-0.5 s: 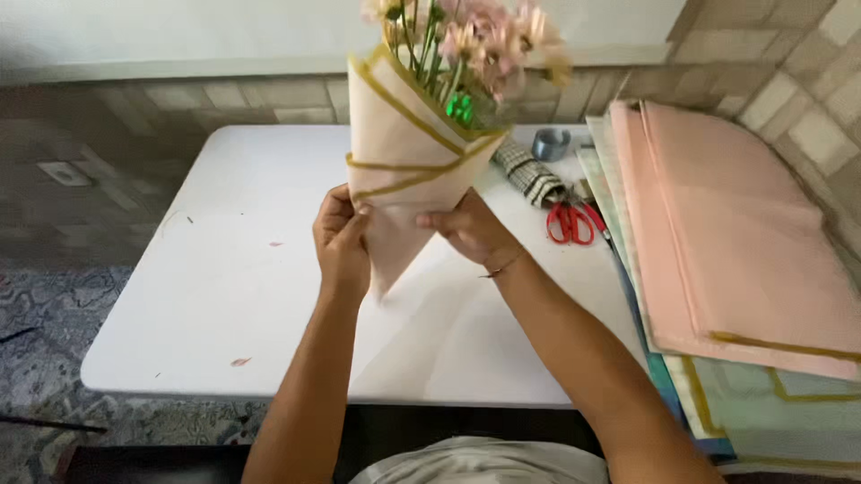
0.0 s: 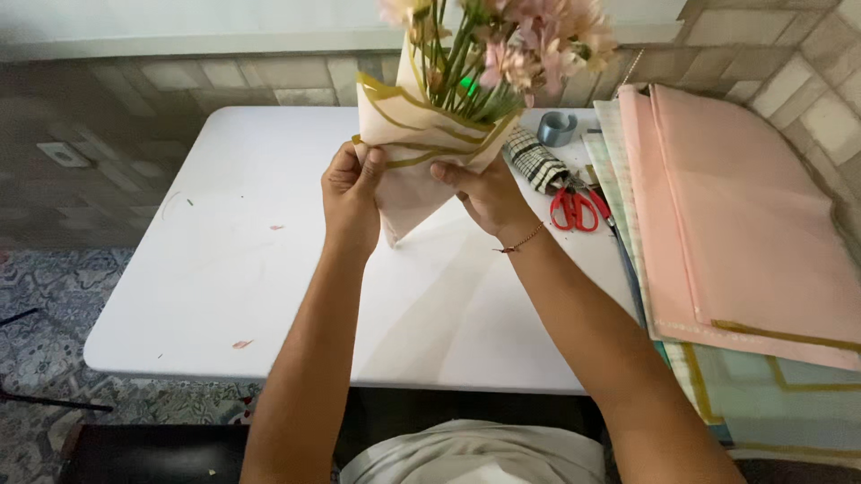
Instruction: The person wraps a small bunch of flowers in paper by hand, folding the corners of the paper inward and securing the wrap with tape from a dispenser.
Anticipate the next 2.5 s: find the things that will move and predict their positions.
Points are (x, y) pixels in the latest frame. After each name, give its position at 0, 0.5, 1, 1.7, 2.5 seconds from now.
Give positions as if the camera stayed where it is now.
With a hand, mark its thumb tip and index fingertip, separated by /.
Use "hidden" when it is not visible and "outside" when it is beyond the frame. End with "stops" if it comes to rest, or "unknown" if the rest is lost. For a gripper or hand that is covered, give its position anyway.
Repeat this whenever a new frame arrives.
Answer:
flower bouquet wrapped in pale pink paper: (437, 121) (431, 207) (418, 216) (441, 135) (401, 208)
left hand: (375, 151)/(377, 156) (387, 187)/(386, 169) (389, 200)/(395, 186) (399, 240)/(332, 141) (438, 281)/(356, 233)
right hand: (428, 169)/(435, 116) (434, 175)/(432, 143) (453, 210)/(427, 156) (449, 177)/(441, 166) (431, 192)/(425, 189)

